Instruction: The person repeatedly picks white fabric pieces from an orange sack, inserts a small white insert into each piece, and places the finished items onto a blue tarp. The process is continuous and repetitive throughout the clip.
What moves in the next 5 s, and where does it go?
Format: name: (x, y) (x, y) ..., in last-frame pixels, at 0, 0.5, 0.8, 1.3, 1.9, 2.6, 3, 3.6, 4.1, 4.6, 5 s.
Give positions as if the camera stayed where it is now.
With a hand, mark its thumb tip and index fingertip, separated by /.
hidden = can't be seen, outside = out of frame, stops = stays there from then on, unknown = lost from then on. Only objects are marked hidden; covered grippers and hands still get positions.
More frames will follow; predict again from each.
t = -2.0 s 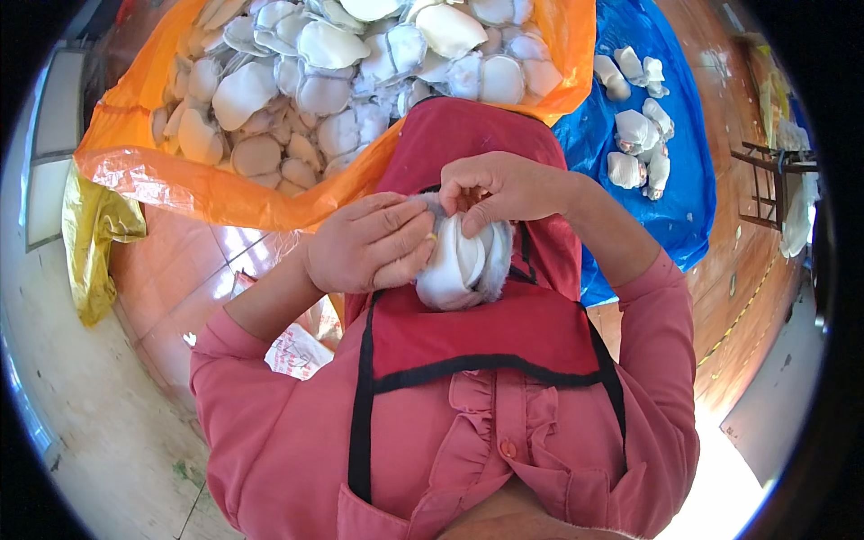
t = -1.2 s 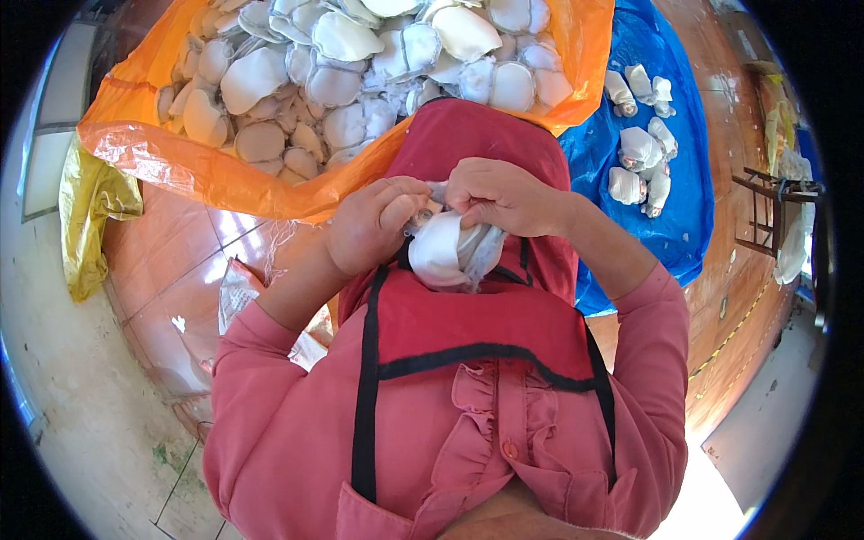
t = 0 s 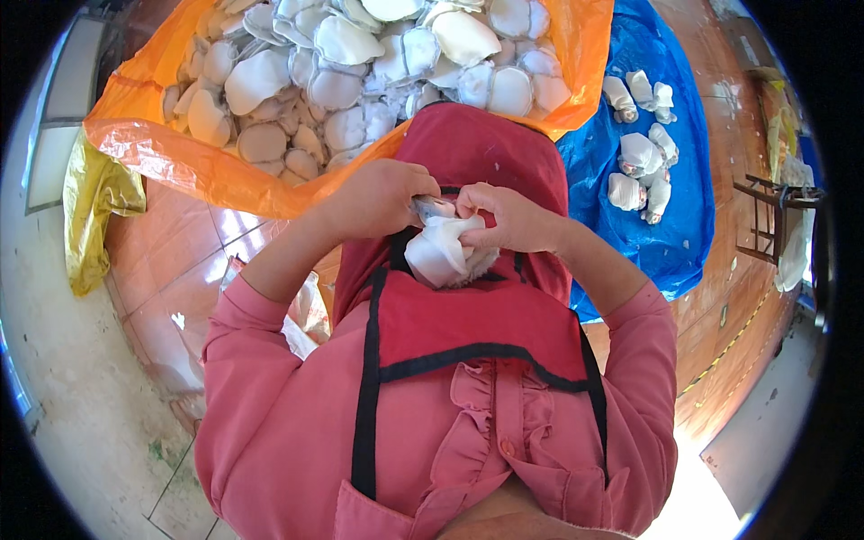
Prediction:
white and grey plush fabric piece: (448, 244) (435, 228) (437, 222) (447, 211) (444, 196) (449, 165) (464, 153) (431, 156) (426, 160) (426, 162) (453, 161)
left hand: (422, 219)/(433, 199) (426, 212)/(436, 184) (447, 195)/(439, 180) (449, 174)/(437, 159) (437, 150)/(434, 149) (424, 132)/(430, 131) (449, 167)/(431, 134) (405, 127)/(391, 136) (401, 130)/(403, 135) (422, 138)/(415, 136) (464, 162)/(449, 146)
right hand: (465, 246)/(468, 222) (459, 227)/(470, 214) (458, 216)/(467, 208) (462, 211)/(468, 193) (461, 202)/(468, 191) (460, 176)/(459, 157) (494, 156)/(463, 150) (484, 165)/(483, 156) (438, 180)/(443, 146) (448, 171)/(443, 155) (455, 174)/(437, 159)

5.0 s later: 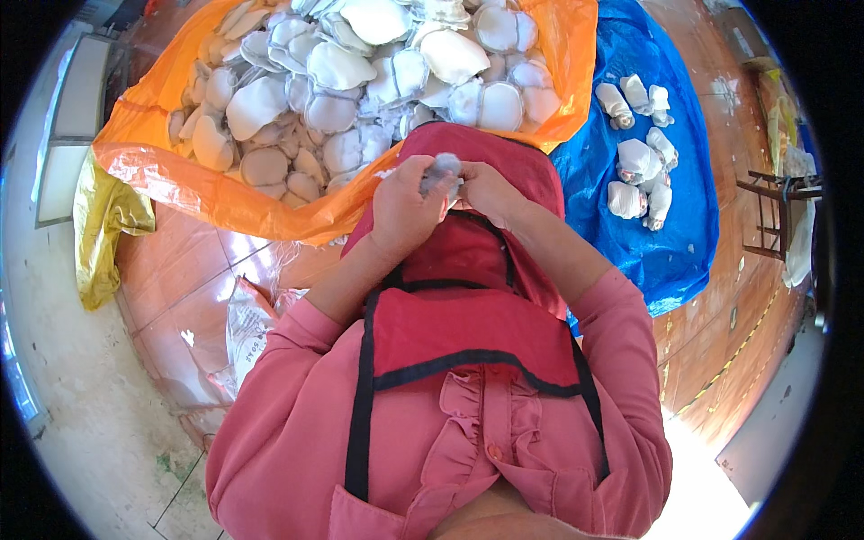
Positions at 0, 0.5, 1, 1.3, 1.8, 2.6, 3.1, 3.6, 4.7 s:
white and grey plush fabric piece: (441, 181) (453, 185) (438, 203) (439, 197) (463, 206) (450, 200) (443, 235) (439, 232) (445, 237)
left hand: (449, 181)/(435, 166) (467, 199)/(457, 179) (428, 172)/(424, 171) (447, 191)/(432, 185) (466, 225)/(458, 200) (415, 224)/(432, 216) (405, 239)/(418, 240) (413, 222)/(423, 222) (418, 217)/(428, 209)
right hand: (445, 192)/(427, 179) (460, 202)/(447, 189) (450, 231)/(443, 226) (461, 207)/(465, 184) (473, 209)/(464, 186) (472, 228)/(471, 211) (472, 246)/(453, 221) (454, 255)/(450, 223) (453, 234)/(449, 226)

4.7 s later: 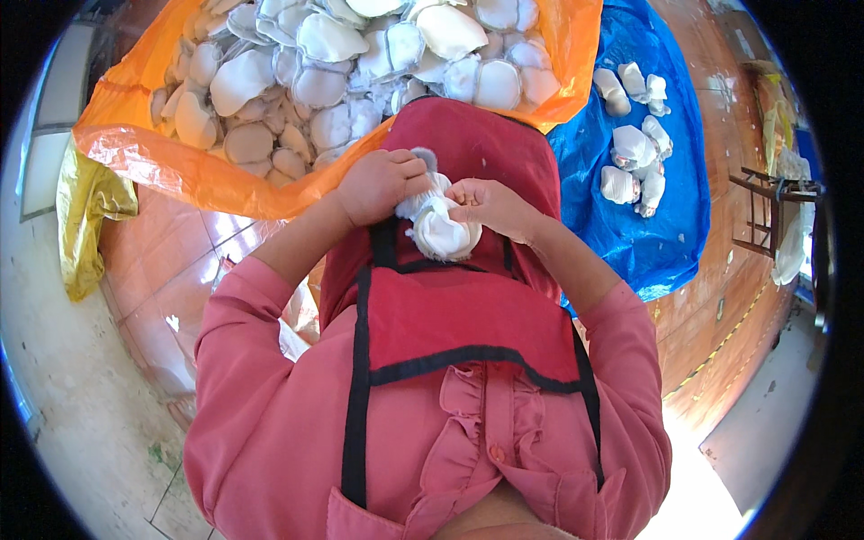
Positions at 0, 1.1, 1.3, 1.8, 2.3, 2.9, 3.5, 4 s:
white and grey plush fabric piece: (439, 216) (451, 219) (455, 221) (448, 209) (442, 197) (430, 195) (454, 197) (449, 206)
left hand: (411, 195)/(422, 187) (419, 186)/(429, 179) (428, 190)/(435, 182) (407, 189)/(418, 177) (420, 200)/(423, 166) (412, 187)/(411, 163) (444, 216)/(437, 181) (448, 211)/(439, 181)
right hand: (447, 213)/(443, 205) (456, 209)/(453, 202) (451, 209)/(455, 206) (466, 206)/(469, 195) (456, 182)/(455, 181) (448, 206)/(450, 198) (461, 185)/(471, 181) (454, 189)/(461, 173)

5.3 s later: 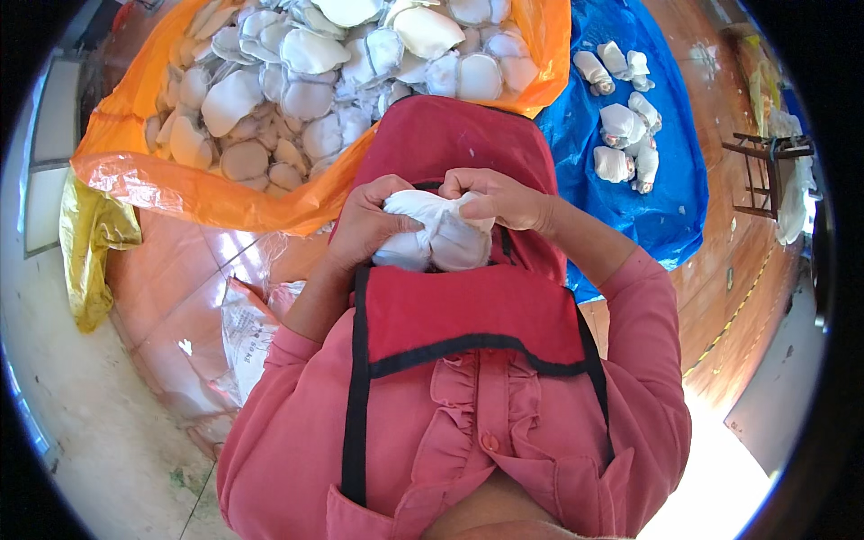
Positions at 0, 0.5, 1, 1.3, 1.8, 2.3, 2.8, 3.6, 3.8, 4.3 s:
white and grey plush fabric piece: (435, 231) (426, 211) (428, 194) (424, 188) (410, 178) (439, 189) (437, 200) (434, 194) (436, 199) (435, 207)
left hand: (423, 227)/(419, 203) (426, 204)/(412, 189) (429, 185)/(413, 164) (420, 168)/(414, 155) (408, 160)/(395, 134) (435, 174)/(419, 150) (421, 170)/(427, 171) (425, 184)/(418, 158) (432, 189)/(421, 162) (434, 214)/(423, 159)
right hand: (459, 216)/(451, 208) (447, 189)/(455, 178) (446, 167)/(460, 158) (438, 164)/(445, 144) (433, 160)/(434, 140) (453, 158)/(466, 153) (458, 165)/(481, 168) (443, 169)/(443, 129) (441, 175)/(435, 145) (438, 193)/(434, 163)

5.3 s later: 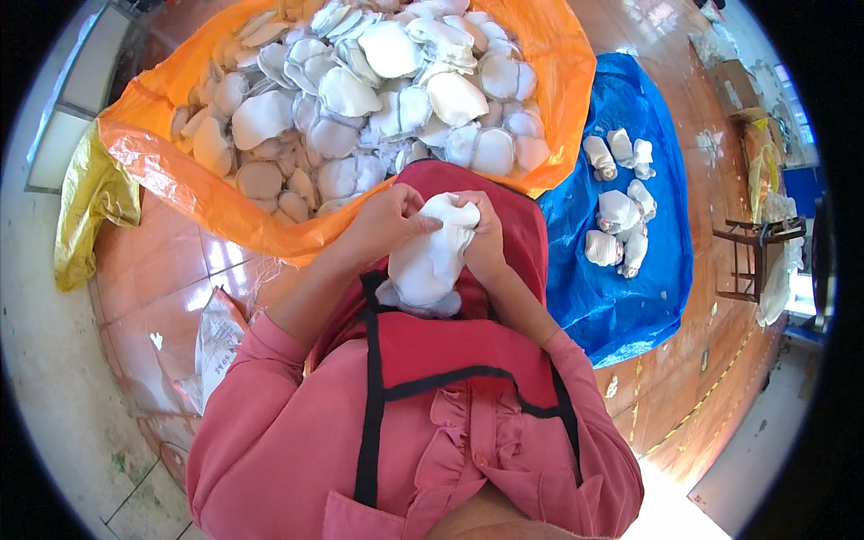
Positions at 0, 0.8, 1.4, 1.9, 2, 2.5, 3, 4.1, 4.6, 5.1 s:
white and grey plush fabric piece: (432, 254) (446, 247) (430, 259) (428, 230) (426, 237) (434, 236) (433, 237) (424, 227) (433, 222) (446, 239)
left hand: (435, 225)/(422, 214) (437, 229)/(429, 211) (421, 247)/(432, 236) (411, 194)/(410, 185) (410, 194)/(412, 189) (417, 211)/(421, 209) (424, 232)/(429, 225) (394, 197)/(419, 202) (422, 219)/(419, 193) (433, 248)/(447, 237)
right hand: (441, 224)/(455, 204) (456, 212)/(467, 202) (454, 229)/(461, 208) (438, 229)/(439, 202) (436, 239)/(431, 217) (446, 228)/(445, 213) (459, 216)/(464, 205) (444, 233)/(443, 202) (436, 235)/(435, 213) (455, 212)/(452, 183)

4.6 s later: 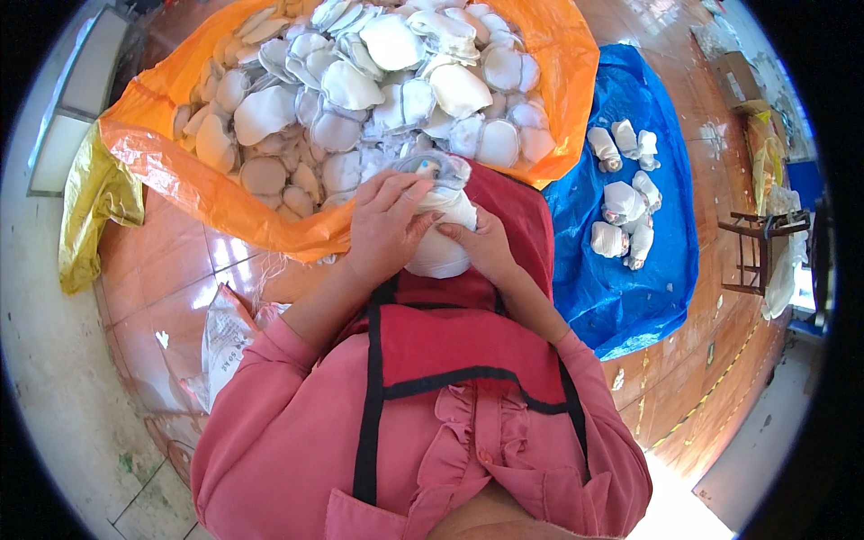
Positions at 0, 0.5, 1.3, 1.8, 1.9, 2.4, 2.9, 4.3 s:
white and grey plush fabric piece: (439, 213) (450, 231) (458, 261) (463, 255) (465, 249) (466, 238) (454, 244) (450, 186)
left hand: (427, 211)/(424, 184) (439, 239)/(453, 228) (452, 272)/(456, 261) (462, 247)/(465, 230) (469, 236)/(472, 221) (468, 236)/(465, 228) (459, 246)/(461, 217) (419, 160)/(439, 160)
right hand: (441, 227)/(441, 205) (461, 203)/(457, 174) (443, 217)/(434, 214) (458, 197)/(450, 197) (463, 190)/(455, 191) (480, 186)/(470, 184) (461, 207)/(454, 183) (448, 203)/(464, 177)

